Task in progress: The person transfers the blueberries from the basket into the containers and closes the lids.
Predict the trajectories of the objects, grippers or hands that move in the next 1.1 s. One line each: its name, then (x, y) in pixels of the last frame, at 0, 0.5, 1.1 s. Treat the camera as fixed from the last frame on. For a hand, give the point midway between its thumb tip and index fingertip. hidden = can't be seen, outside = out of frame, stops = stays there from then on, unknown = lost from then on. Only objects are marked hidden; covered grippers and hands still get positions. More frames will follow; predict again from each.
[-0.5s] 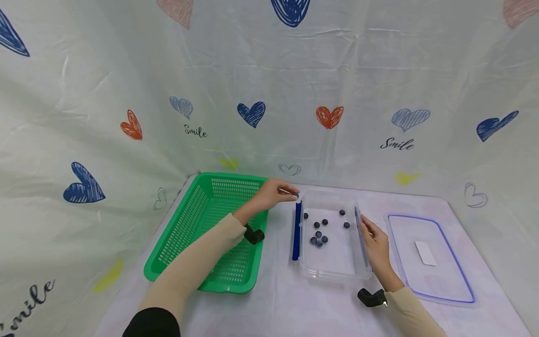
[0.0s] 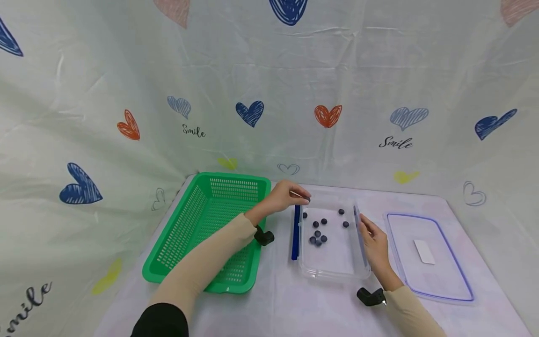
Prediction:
dark blueberry: (309, 198) (314, 206) (310, 231)
left hand: (308, 201) (314, 209) (314, 214)

